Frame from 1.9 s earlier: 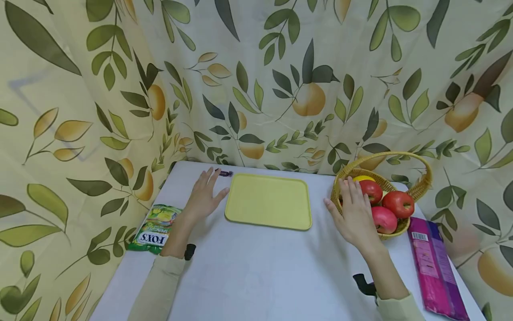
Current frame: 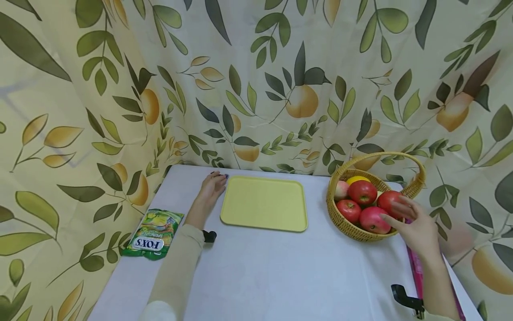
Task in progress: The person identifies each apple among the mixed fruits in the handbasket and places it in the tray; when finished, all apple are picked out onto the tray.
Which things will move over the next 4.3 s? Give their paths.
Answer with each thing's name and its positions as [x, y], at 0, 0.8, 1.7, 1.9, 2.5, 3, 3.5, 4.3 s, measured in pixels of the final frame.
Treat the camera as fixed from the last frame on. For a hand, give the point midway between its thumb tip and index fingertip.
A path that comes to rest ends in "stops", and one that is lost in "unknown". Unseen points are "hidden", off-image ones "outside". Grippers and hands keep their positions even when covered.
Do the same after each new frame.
pink apple: [374, 220] [374, 220] [372, 219] [371, 218] [370, 213] [366, 200] [342, 189] [309, 178]
right hand: [398, 203] [391, 210] [391, 210] [392, 209] [391, 205] [388, 194] [365, 181] [328, 170]

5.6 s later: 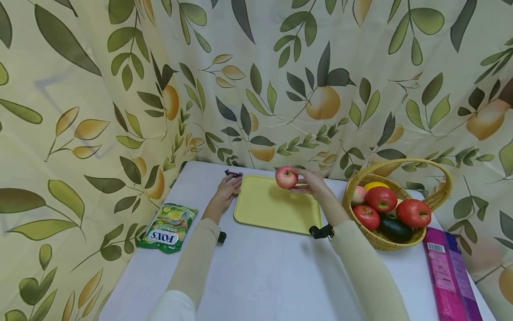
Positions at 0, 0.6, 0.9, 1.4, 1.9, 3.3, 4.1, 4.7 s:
pink apple: [286, 177] [268, 177] [260, 177] [255, 181] stops
right hand: [301, 171] [281, 170] [274, 170] [268, 173] [268, 175] [300, 164] [366, 181] [429, 186]

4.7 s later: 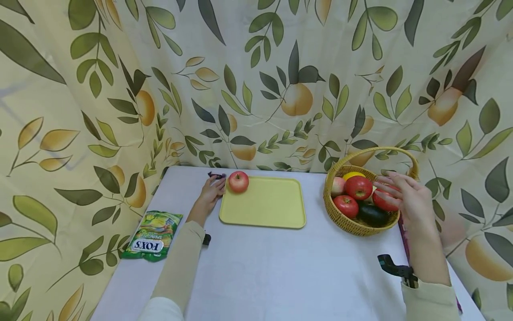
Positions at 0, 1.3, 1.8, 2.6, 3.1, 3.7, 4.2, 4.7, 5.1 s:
red apple: [386, 199] [386, 199] [386, 198] [388, 197] [387, 198] [391, 196] [390, 188] [377, 185] [359, 182]
right hand: [397, 171] [415, 190] [406, 193] [411, 190] [408, 191] [416, 190] [416, 183] [402, 178] [382, 175]

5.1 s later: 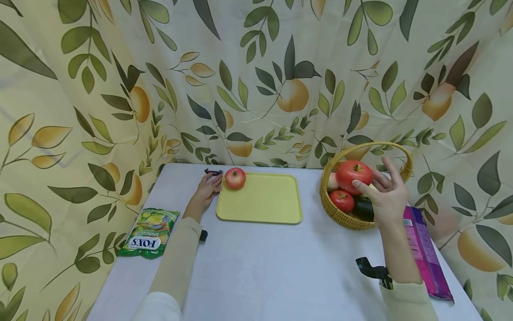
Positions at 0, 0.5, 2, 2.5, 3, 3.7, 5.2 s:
red apple: [354, 177] [327, 172] [274, 170] [268, 173] [264, 176] stops
right hand: [377, 170] [349, 163] [287, 163] [282, 165] [278, 168] [283, 174] [346, 171]

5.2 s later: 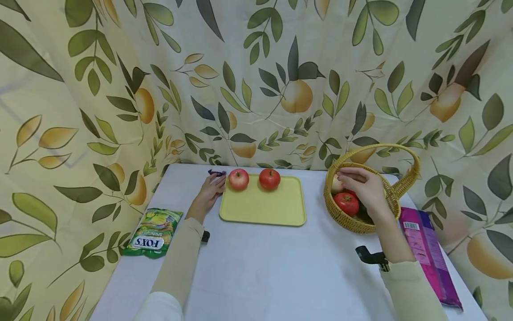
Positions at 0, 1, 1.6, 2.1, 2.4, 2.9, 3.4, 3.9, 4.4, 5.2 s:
red apple with green stem: [358, 185] [358, 185] [358, 185] [359, 186] [359, 185] [357, 181] [360, 179] [361, 178] [361, 182] [340, 184]
right hand: [350, 173] [373, 172] [373, 174] [375, 173] [377, 172] [377, 171] [384, 171] [385, 170] [384, 173] [363, 173]

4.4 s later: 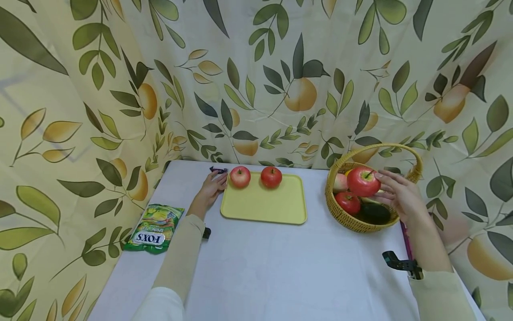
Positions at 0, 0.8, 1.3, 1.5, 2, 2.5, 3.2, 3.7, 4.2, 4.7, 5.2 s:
red apple with green stem: [363, 182] [343, 184] [321, 182] [314, 182] [297, 179] [284, 180] [264, 185] [251, 189] [242, 198] stops
right hand: [387, 173] [365, 172] [342, 170] [334, 170] [316, 167] [303, 168] [281, 173] [267, 179] [258, 187] stops

